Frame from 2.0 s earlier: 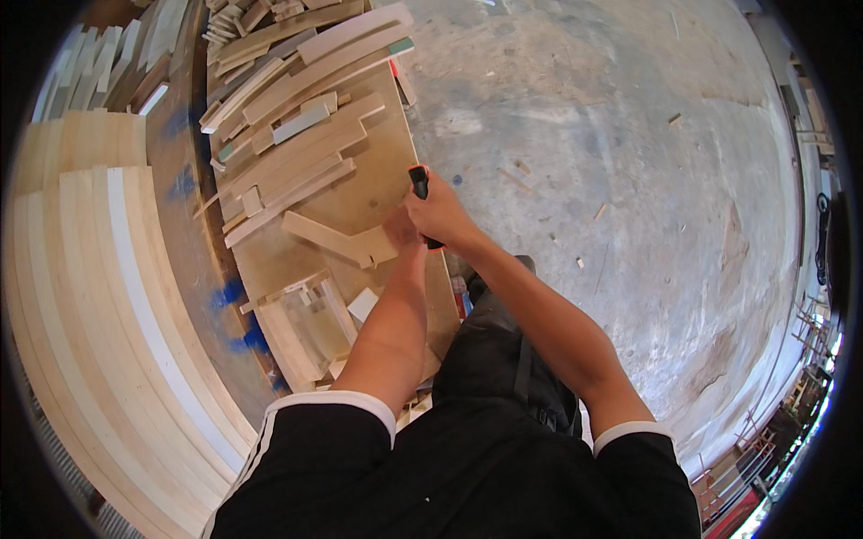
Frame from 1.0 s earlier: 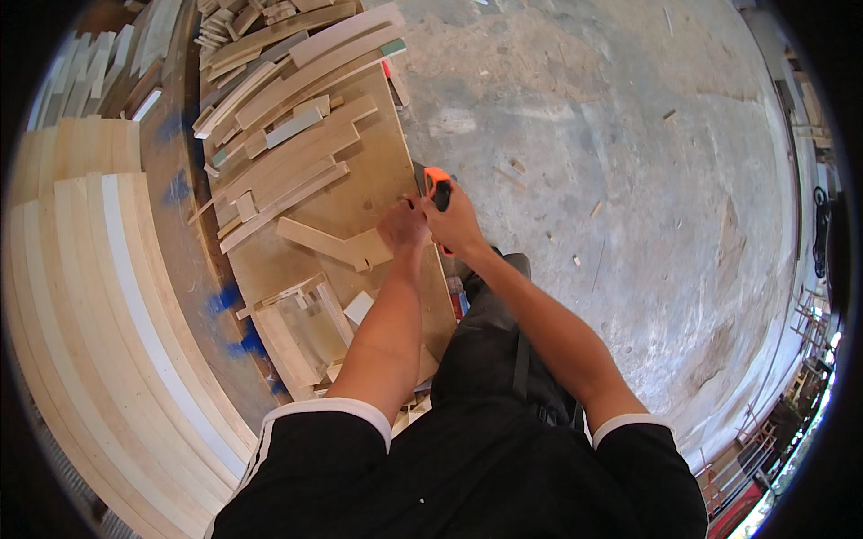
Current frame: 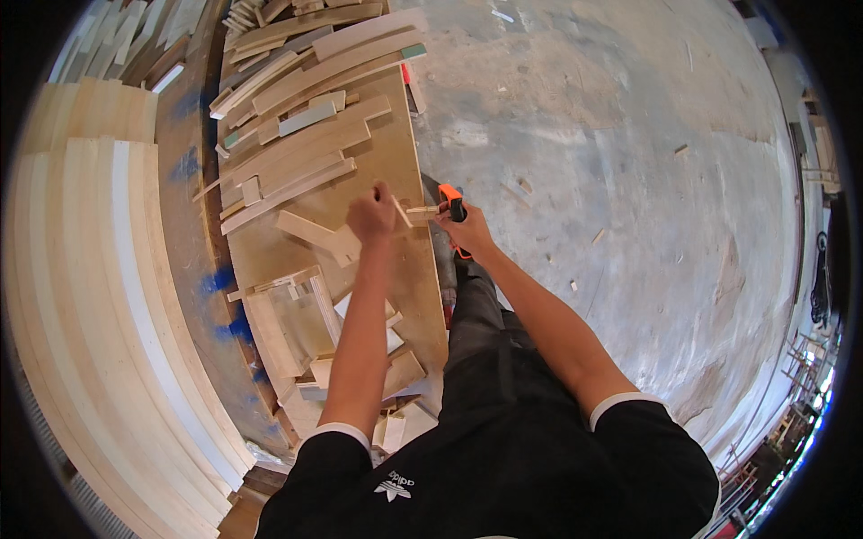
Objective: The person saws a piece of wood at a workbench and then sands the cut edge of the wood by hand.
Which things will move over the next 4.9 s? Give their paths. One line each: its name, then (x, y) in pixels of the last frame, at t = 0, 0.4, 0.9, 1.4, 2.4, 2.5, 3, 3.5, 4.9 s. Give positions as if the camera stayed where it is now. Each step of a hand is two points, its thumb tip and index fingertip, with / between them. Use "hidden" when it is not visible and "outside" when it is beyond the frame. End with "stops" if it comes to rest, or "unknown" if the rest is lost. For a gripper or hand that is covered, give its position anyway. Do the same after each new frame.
hand saw with orange and black handle: (452, 202) (462, 192) (455, 215) (475, 226) (442, 316) (441, 316) (442, 290) (447, 321) (419, 246)
Y-shaped plywood piece: (340, 240) (322, 234) (331, 223) stops
left hand: (381, 180)/(379, 197) (362, 181)/(356, 184) (422, 228)/(418, 219) (425, 225)/(420, 219) (416, 218)/(418, 211) (415, 218)/(418, 211) (419, 217)/(419, 211) (423, 221)/(419, 216) (422, 211)/(416, 207)
right hand: (437, 218)/(441, 213) (450, 210)/(452, 204) (436, 223)/(442, 223) (464, 248)/(473, 244) (430, 360)/(439, 335) (429, 360)/(438, 334) (430, 335)/(438, 307) (424, 369)/(435, 342) (409, 282)/(414, 264)

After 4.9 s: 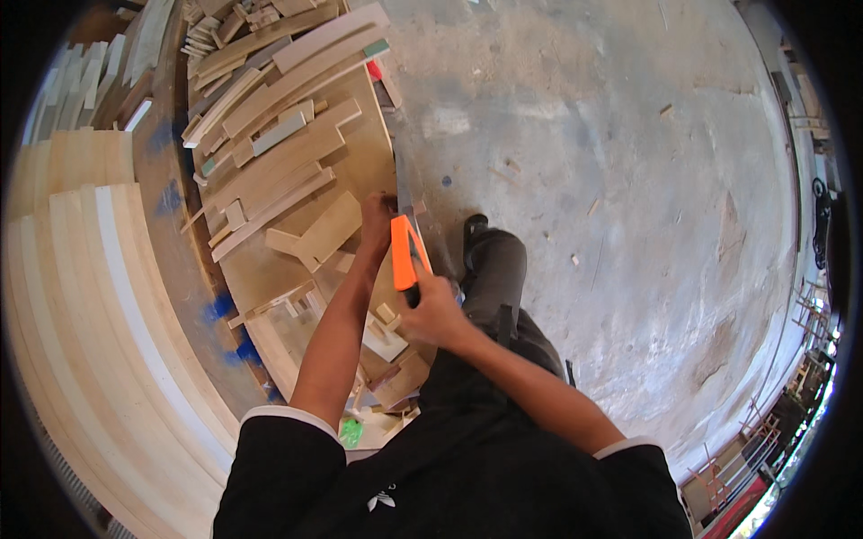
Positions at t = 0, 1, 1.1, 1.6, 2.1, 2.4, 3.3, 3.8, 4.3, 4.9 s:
hand saw with orange and black handle: (406, 251) (400, 197) (401, 201) (390, 182) (405, 206) (419, 254) (497, 244) (463, 286) (458, 299) (442, 304)
left hand: (407, 211)/(401, 207) (415, 212)/(405, 201) (414, 214)/(405, 202) (402, 209)/(400, 197) (410, 213)/(404, 214) (413, 218)/(407, 215) (411, 217)/(409, 215) (408, 220)/(408, 214) (406, 220)/(409, 217) (407, 230)/(408, 225)
right hand: (401, 289)/(404, 270) (378, 178)/(387, 184) (377, 180)/(388, 184) (384, 189)/(390, 187) (401, 226)/(407, 222) (410, 280)/(418, 284) (483, 281)/(494, 280) (454, 322)/(458, 306) (448, 338)/(452, 316) (435, 345)/(438, 319)

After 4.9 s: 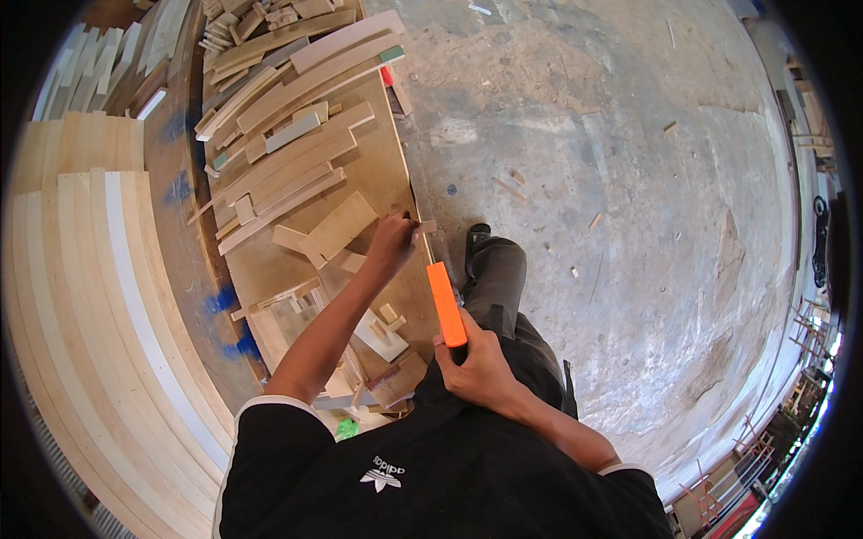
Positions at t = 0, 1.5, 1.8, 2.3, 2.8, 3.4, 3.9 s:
hand saw with orange and black handle: (446, 303) (420, 178) (404, 243) (435, 274) (426, 265) (427, 228) (427, 164)
left hand: (413, 234)/(415, 229) (417, 210)/(417, 213) (414, 218)/(411, 216) (416, 231)/(413, 225) (414, 229)/(413, 223) (419, 232)/(418, 229) (419, 217)/(415, 219)
right hand: (438, 343)/(441, 318) (400, 193)/(406, 189) (394, 271)/(402, 254) (430, 317)/(432, 304) (417, 312)/(421, 289) (418, 254)/(425, 248) (410, 178)/(415, 174)

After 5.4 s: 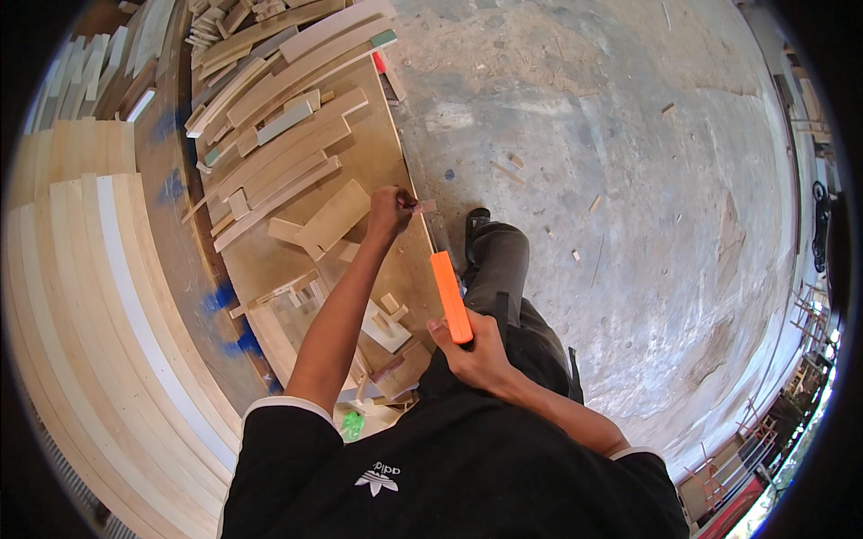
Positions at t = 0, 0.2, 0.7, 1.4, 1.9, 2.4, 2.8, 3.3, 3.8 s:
hand saw with orange and black handle: (450, 296) (451, 294) (425, 264) (440, 319) (418, 174) (392, 151) (400, 143) (404, 155) (402, 143)
left hand: (415, 208)/(413, 202) (410, 207)/(412, 202) (411, 207)/(409, 202) (411, 192)/(405, 190) (411, 185)/(409, 186) (415, 183)/(410, 188) (415, 187)/(408, 191) (413, 182)/(409, 178) (411, 194)/(408, 193)
right hand: (431, 327)/(440, 332) (428, 324)/(438, 330) (409, 309)/(422, 283) (424, 382)/(439, 336) (392, 180)/(402, 174) (376, 174)/(384, 163) (387, 152)/(389, 150) (391, 166)/(396, 161) (390, 158)/(394, 162)

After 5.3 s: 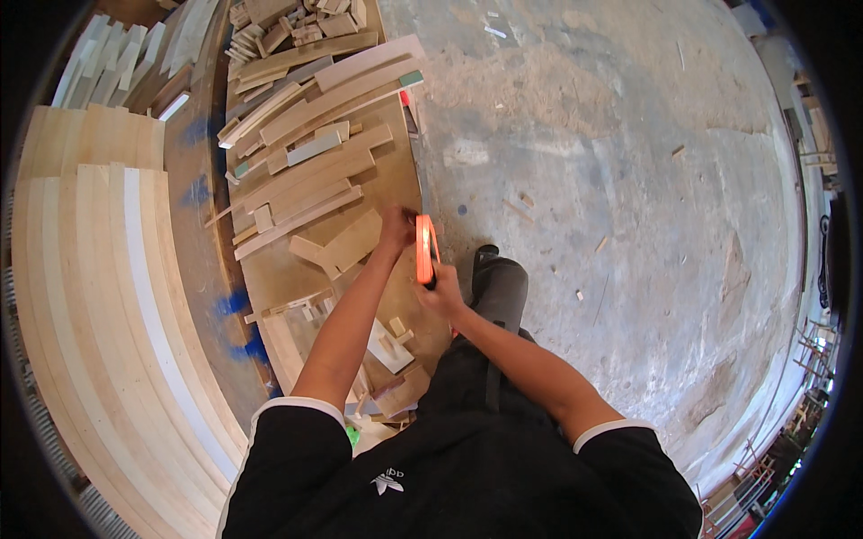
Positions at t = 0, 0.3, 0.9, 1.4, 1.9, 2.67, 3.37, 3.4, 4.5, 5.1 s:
hand saw with orange and black handle: (426, 249) (422, 263) (506, 246) (474, 273) (467, 304) (443, 323) (456, 267) (454, 260) (431, 223) (428, 223)
left hand: (424, 223)/(415, 224) (429, 228)/(416, 227) (428, 238)/(425, 234) (428, 238)/(425, 232) (433, 242)/(427, 235) (430, 240)/(426, 238) (433, 241)/(425, 237) (433, 241)/(425, 238) (433, 244)/(430, 241) (430, 237)/(424, 241)
right hand: (415, 280)/(421, 276) (407, 298)/(412, 296) (486, 279)/(494, 277) (464, 305)/(469, 289) (457, 340)/(461, 318) (430, 371)/(446, 339) (433, 311)/(442, 288) (432, 303)/(442, 281) (416, 198)/(421, 203) (420, 233)/(425, 234)

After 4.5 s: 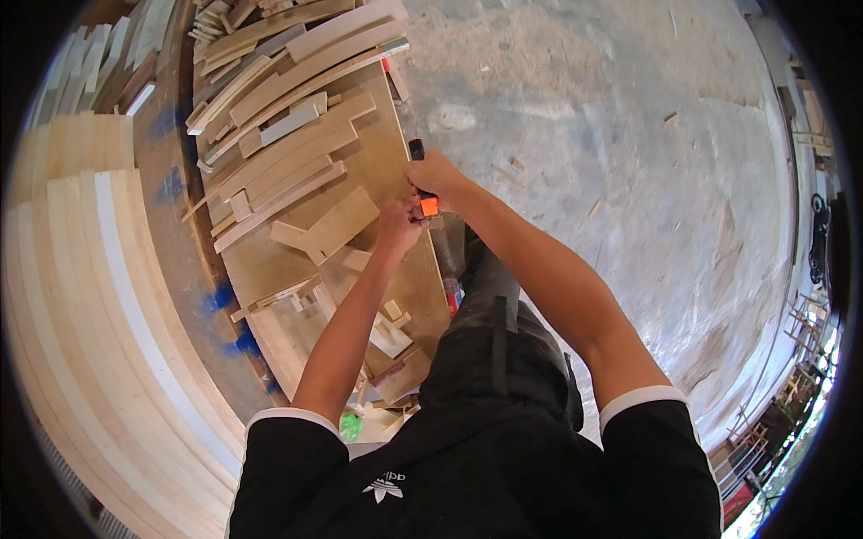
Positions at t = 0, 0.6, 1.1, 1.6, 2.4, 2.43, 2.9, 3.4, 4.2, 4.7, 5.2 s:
hand saw with orange and black handle: (425, 197) (421, 198) (425, 250) (486, 243) (458, 203) (458, 201) (445, 204) (423, 196) (424, 203) (416, 177) (424, 256)
right hand: (407, 170)/(413, 176) (413, 209)/(419, 210) (412, 294)/(416, 291) (446, 283)/(452, 284) (442, 222)/(448, 210) (440, 221)/(446, 210) (426, 220)/(433, 210) (393, 167)/(401, 173) (409, 174)/(412, 184) (409, 183)/(413, 183) (417, 281)/(422, 278)

